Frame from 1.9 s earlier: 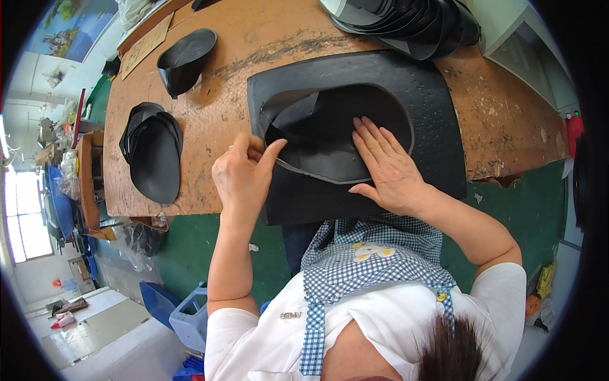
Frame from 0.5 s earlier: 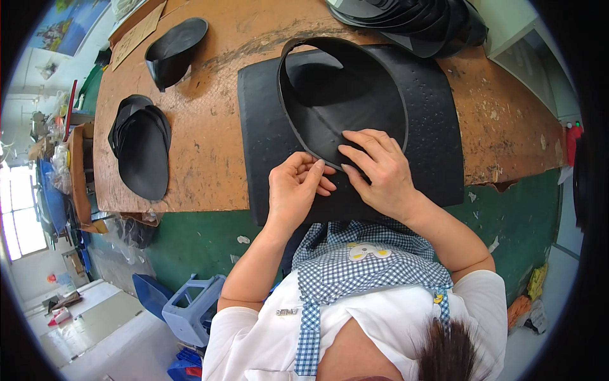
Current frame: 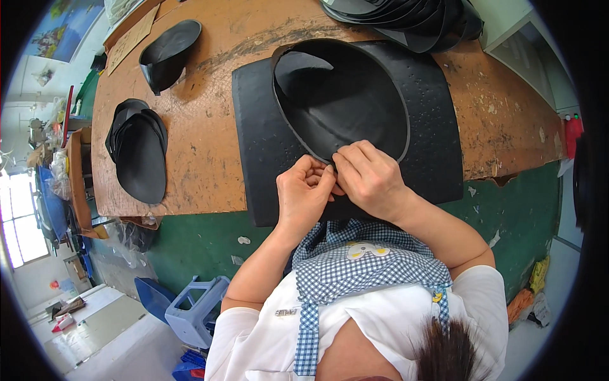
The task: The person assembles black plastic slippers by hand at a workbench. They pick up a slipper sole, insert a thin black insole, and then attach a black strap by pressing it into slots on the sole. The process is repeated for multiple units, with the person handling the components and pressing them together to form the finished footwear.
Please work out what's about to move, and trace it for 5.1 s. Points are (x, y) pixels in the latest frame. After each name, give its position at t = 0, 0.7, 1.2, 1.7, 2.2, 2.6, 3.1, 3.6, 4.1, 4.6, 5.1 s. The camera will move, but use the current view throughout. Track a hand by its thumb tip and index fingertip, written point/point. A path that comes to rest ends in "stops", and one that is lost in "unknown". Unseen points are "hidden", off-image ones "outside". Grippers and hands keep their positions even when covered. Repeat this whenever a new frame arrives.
black leather shoe upper: (341, 103) (339, 98) (338, 97) (344, 93) (340, 97) (340, 97) (335, 99) (333, 96) (323, 105) (318, 110) (322, 110)
left hand: (329, 165)/(330, 171) (329, 142)/(329, 149) (328, 145)/(327, 156) (329, 148)/(322, 133) (319, 171)/(329, 143) (314, 174)/(323, 143) (316, 171)/(310, 142) (262, 126)/(257, 121) (272, 104)/(258, 105) (269, 108)/(259, 110) (270, 89)/(230, 71)
right hand: (345, 167)/(343, 159) (342, 150)/(346, 138) (347, 132)/(349, 129) (348, 129)/(351, 126) (346, 134)/(349, 131) (344, 138)/(349, 132) (342, 136)/(341, 128) (319, 175)/(305, 134) (334, 202)/(312, 167) (310, 207)/(295, 185) (322, 182)/(317, 173)

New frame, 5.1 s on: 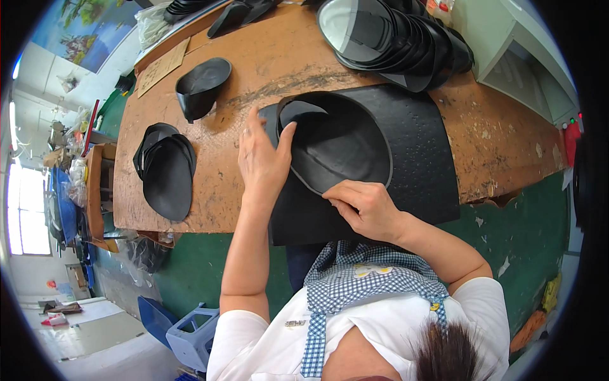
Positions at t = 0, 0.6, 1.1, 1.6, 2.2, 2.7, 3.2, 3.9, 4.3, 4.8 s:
black leather shoe upper: (335, 145) (322, 163) (284, 140) (313, 176) (315, 170) (327, 189) (340, 196) stops
left hand: (292, 127)/(260, 109) (299, 141)/(302, 144) (301, 161)/(325, 168) (272, 154)/(282, 149) (313, 116)/(305, 87) (316, 193)/(316, 170) (328, 190)/(326, 175) (341, 222)/(338, 208) (349, 199)/(347, 188) (344, 205)/(342, 196)
right hand: (334, 206)/(329, 198) (406, 140)/(402, 123) (348, 201)/(349, 192) (338, 235)/(343, 223) (333, 155)/(330, 124) (361, 181)/(352, 151) (341, 170)/(345, 179) (342, 168)/(344, 170) (355, 176)/(358, 181) (348, 178)/(351, 182)

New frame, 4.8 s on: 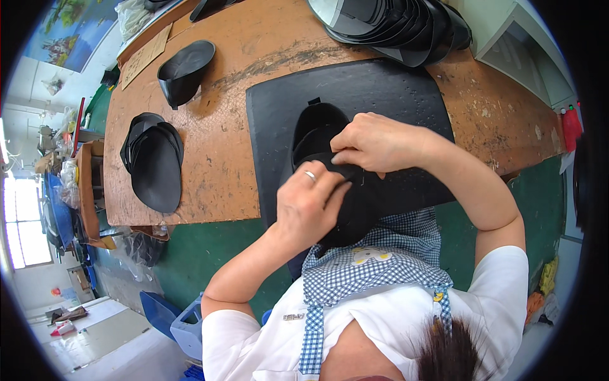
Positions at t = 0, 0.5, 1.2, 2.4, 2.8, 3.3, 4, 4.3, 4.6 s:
black leather shoe upper: (341, 177) (334, 175) (330, 173) (323, 168) (326, 154) (310, 161) (319, 159) (320, 160) (324, 165)
left hand: (341, 187)/(339, 178) (323, 172)/(317, 166) (317, 161)/(306, 164) (324, 175)/(311, 156) (285, 179)/(255, 135) (298, 175)/(294, 157) (311, 163)/(312, 154) (311, 164)/(312, 155) (307, 183)/(254, 147)
right hand: (344, 158)/(347, 162) (368, 135)/(363, 134) (340, 158)/(331, 141) (337, 162)/(329, 147) (368, 124)/(380, 92) (315, 162)/(322, 144) (328, 146)/(344, 141) (325, 147)/(340, 140) (343, 157)/(328, 114)

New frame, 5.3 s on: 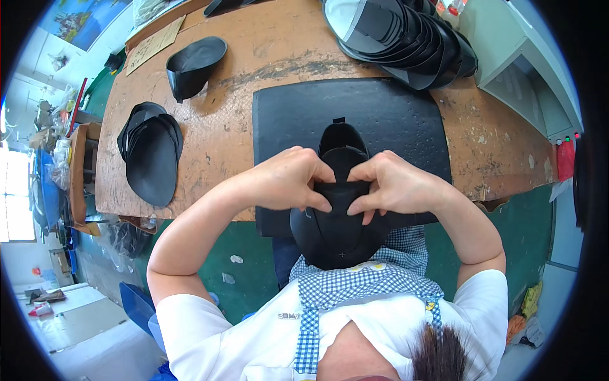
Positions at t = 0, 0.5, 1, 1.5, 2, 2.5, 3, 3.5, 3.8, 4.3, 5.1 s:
black leather shoe upper: (339, 200) (341, 219) (328, 221) (332, 219) (326, 200) (313, 156) (323, 158) (318, 162) (309, 166) (310, 166) (330, 192)
left hand: (324, 209)/(324, 195) (308, 275)/(318, 264) (333, 275)/(320, 250) (324, 273)/(324, 259) (310, 219)/(312, 212) (299, 169)/(290, 142) (322, 177)/(309, 149) (320, 187)/(312, 156) (282, 158)/(286, 137) (301, 166)/(273, 123) (320, 194)/(319, 176)
right hand: (356, 210)/(354, 198) (366, 269)/(361, 258) (345, 267)/(353, 247) (350, 270)/(354, 264) (331, 217)/(336, 221) (341, 162)/(331, 149) (329, 169)/(331, 165) (334, 186)/(339, 182) (332, 168)/(339, 167) (325, 172)/(329, 162) (337, 176)/(340, 190)

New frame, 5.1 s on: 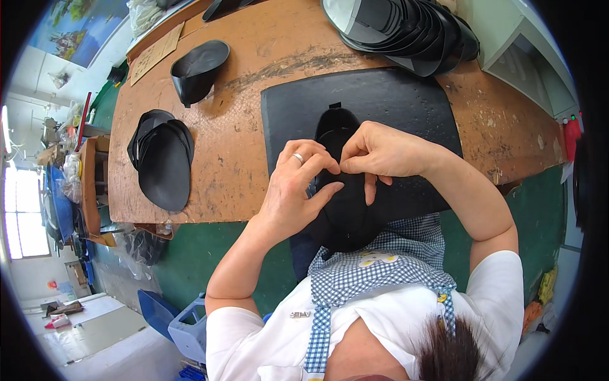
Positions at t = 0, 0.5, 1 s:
left hand: (334, 188)/(332, 170) (337, 192)/(332, 186) (335, 204)/(328, 173)
right hand: (350, 168)/(354, 182) (345, 170)/(349, 180) (354, 195)/(346, 185)

